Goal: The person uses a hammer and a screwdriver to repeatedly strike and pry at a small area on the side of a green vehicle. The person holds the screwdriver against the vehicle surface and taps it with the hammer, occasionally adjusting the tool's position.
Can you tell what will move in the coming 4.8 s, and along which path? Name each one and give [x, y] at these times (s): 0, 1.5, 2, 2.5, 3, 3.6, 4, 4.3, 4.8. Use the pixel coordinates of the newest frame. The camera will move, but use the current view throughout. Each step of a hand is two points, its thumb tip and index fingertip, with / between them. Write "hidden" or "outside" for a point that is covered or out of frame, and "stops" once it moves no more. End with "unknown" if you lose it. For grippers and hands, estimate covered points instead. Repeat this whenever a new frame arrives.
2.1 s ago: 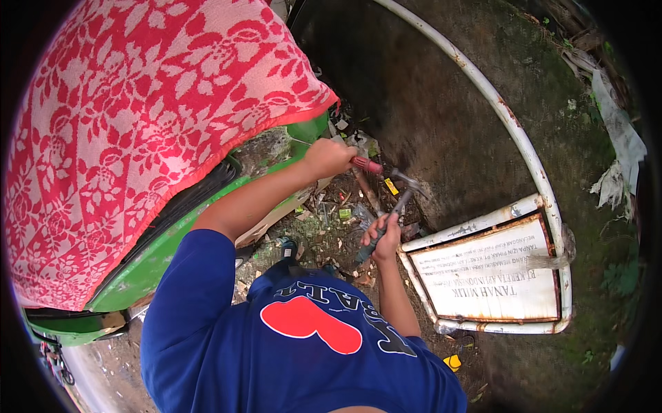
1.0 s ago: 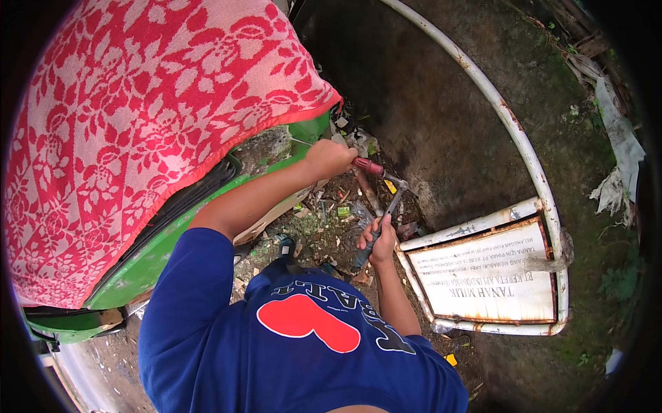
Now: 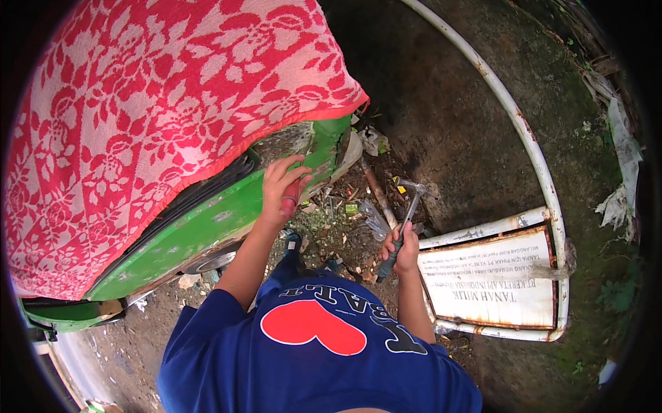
red-handled screwdriver: [293, 192] [280, 192] [276, 184] [277, 169] [287, 162] [282, 167] [271, 161] [266, 152] [274, 150]
metal hammer with dark grip: [410, 214] [404, 218] [409, 218] [400, 203] [372, 192] [326, 216] [362, 206] [367, 204] [371, 200]
left hand: [309, 177]/[307, 169] [303, 175]/[300, 168] [300, 167]/[298, 160] [298, 156]/[300, 150] [307, 152]/[307, 144] [305, 154]/[304, 148] [297, 150]/[298, 146] [293, 144]/[295, 140] [302, 141]/[302, 138]
right hand: [412, 222]/[397, 237] [408, 224]/[393, 242] [413, 223]/[397, 240] [400, 213]/[385, 226] [378, 217]/[371, 196] [351, 239]/[335, 218] [369, 235]/[372, 209] [373, 233]/[376, 208] [375, 229]/[377, 205]

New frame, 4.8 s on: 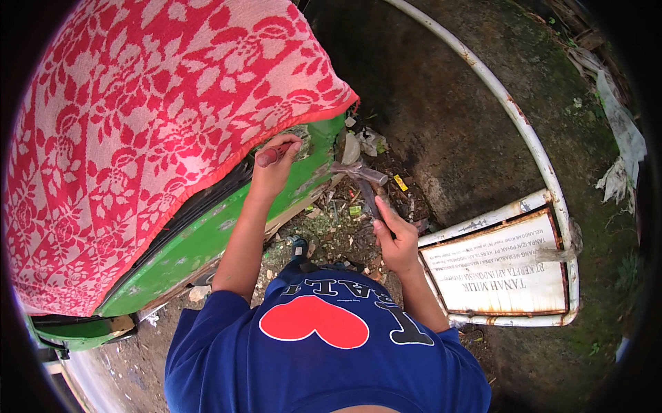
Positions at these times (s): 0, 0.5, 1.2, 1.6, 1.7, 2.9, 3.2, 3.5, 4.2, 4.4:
red-handled screwdriver: [272, 155] [293, 145] [272, 140] [273, 148] [270, 154] [305, 187] [315, 186] [319, 183] stops
metal hammer with dark grip: [369, 195] [332, 151] [369, 161] [369, 157] [368, 160] [394, 172] [407, 178] [411, 183] stops
left hand: [298, 145]/[299, 142] [307, 142]/[306, 138] [297, 136]/[296, 133] [297, 141]/[297, 136] [294, 144]/[294, 139] [309, 184]/[317, 169] [317, 186]/[322, 171] [320, 182]/[320, 168] stops
right hand: [375, 223]/[375, 199] [360, 188]/[347, 154] [377, 200]/[380, 163] [378, 197]/[380, 163] [378, 196]/[379, 162] [397, 200]/[400, 170] [407, 205]/[411, 178] [410, 210]/[414, 183] stops

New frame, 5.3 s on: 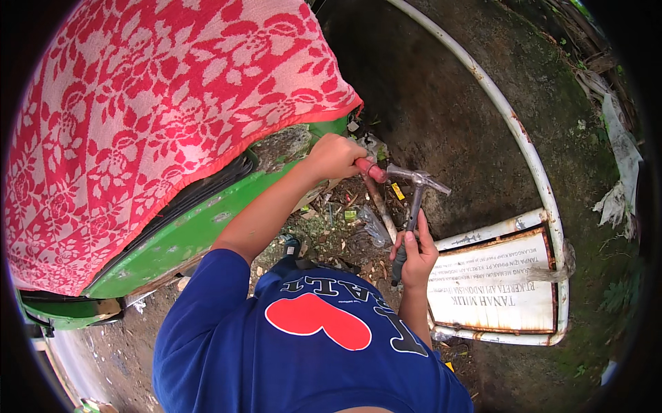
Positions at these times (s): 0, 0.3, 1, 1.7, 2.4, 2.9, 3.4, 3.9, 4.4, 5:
red-handled screwdriver: [366, 167] [365, 167] [369, 157] [353, 175] [347, 180] [345, 177] [343, 179] [326, 180] [287, 183] [268, 219]
metal hammer with dark grip: [414, 209] [423, 206] [397, 208] [427, 212] [419, 218] [402, 223] [409, 233] [397, 226] [395, 224] [381, 219]
left hand: [358, 168]/[354, 162] [355, 169]/[357, 164] [358, 163]/[355, 159] [360, 171]/[344, 170] [351, 176]/[338, 174] [351, 172]/[333, 170] [351, 171]/[333, 171] [341, 169]/[323, 169] [304, 168]/[302, 160] [276, 208]/[282, 202]
right hand: [407, 233]/[415, 209] [415, 230]/[424, 206] [394, 235]/[402, 212] [416, 235]/[429, 213] [409, 241]/[422, 218] [395, 248]/[407, 224] [396, 252]/[410, 230] [389, 248]/[400, 224] [389, 246]/[398, 222] [374, 249]/[371, 226]

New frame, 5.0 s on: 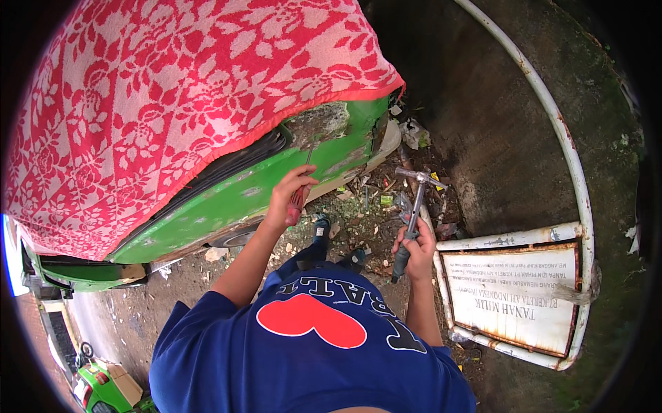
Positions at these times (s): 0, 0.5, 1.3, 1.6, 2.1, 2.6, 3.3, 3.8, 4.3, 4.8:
red-handled screwdriver: [299, 197] [282, 200] [273, 208] [272, 209] [268, 216] [281, 219] [282, 199] [282, 193] [286, 193] [290, 193]
metal hammer with dark grip: [416, 210] [409, 213] [384, 225] [386, 228] [384, 213] [408, 201] [413, 190] [397, 179] stops
left hand: [309, 186]/[315, 181] [292, 188]/[296, 185] [285, 197]/[287, 191] [284, 199]/[286, 194] [280, 205]/[281, 200] [294, 207]/[295, 200] [298, 179]/[298, 171] [296, 173]/[296, 165] stops
right hand: [405, 240]/[405, 215] [402, 239]/[403, 213] [376, 241]/[381, 220] [378, 245]/[383, 223] [378, 232]/[378, 211] [404, 224]/[401, 205] [410, 209]/[406, 190] [398, 205]/[392, 183] stops

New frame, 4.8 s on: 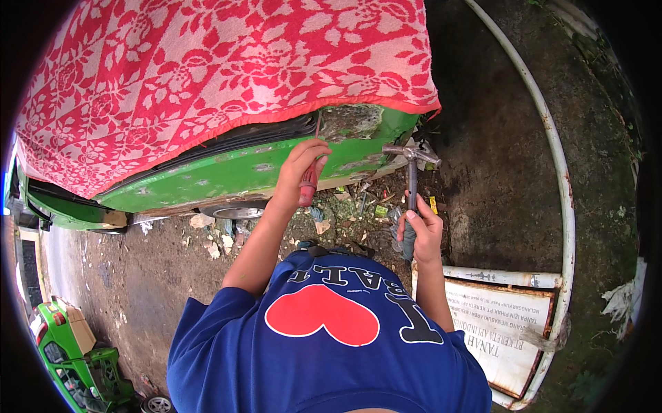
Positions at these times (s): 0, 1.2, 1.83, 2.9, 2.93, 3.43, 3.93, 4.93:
red-handled screwdriver: [309, 178] [333, 157] [322, 168] [323, 167] [324, 164] [318, 163] [322, 162] [322, 159]
metal hammer with dark grip: [412, 187] [378, 248] [386, 213] [390, 207] [389, 206] [372, 215] [360, 229] [356, 237]
left hand: [324, 159]/[328, 151] [343, 141]/[334, 140] [339, 150]/[330, 150] [338, 149]/[331, 147] [339, 148]/[331, 146] [337, 144]/[328, 144] stops
right hand: [408, 212]/[405, 191] [376, 247]/[378, 232] [382, 239]/[386, 217] [386, 236]/[390, 215] [385, 236]/[389, 215] [379, 236]/[381, 215] [371, 248]/[371, 228] [373, 245]/[367, 230]

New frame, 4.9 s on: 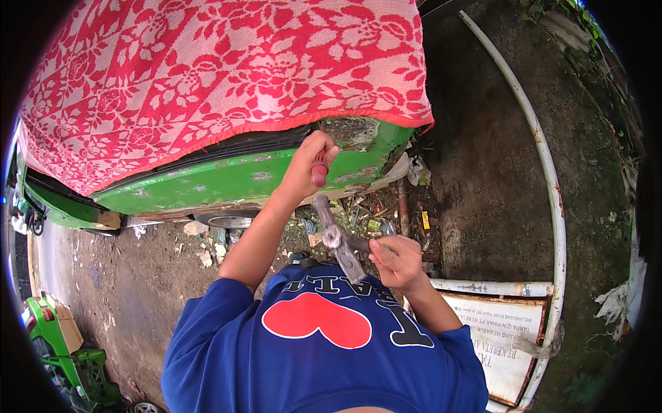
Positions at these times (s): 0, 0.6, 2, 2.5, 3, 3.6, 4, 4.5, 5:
red-handled screwdriver: [320, 167] [315, 171] [313, 171] [314, 170] [311, 172] [315, 172] [318, 171] [324, 177] [337, 182]
metal hammer with dark grip: [351, 242] [362, 233] [365, 225] [357, 234] [350, 229] [353, 227] [350, 224] [366, 230] [393, 220]
left hand: [337, 151]/[327, 151] [335, 153]/[327, 154] [334, 153]/[325, 153] [334, 152]/[326, 153] [332, 153]/[323, 155] [335, 153]/[327, 153] [334, 154]/[328, 152] [339, 173]/[353, 155] [359, 169]/[334, 169]
right hand: [367, 250]/[362, 234] [373, 252]/[373, 234] [372, 248]/[373, 228] [367, 253]/[366, 235] [366, 248]/[362, 230] [367, 248]/[365, 228] [366, 246]/[361, 226] [375, 254]/[376, 235] [392, 252]/[396, 230]

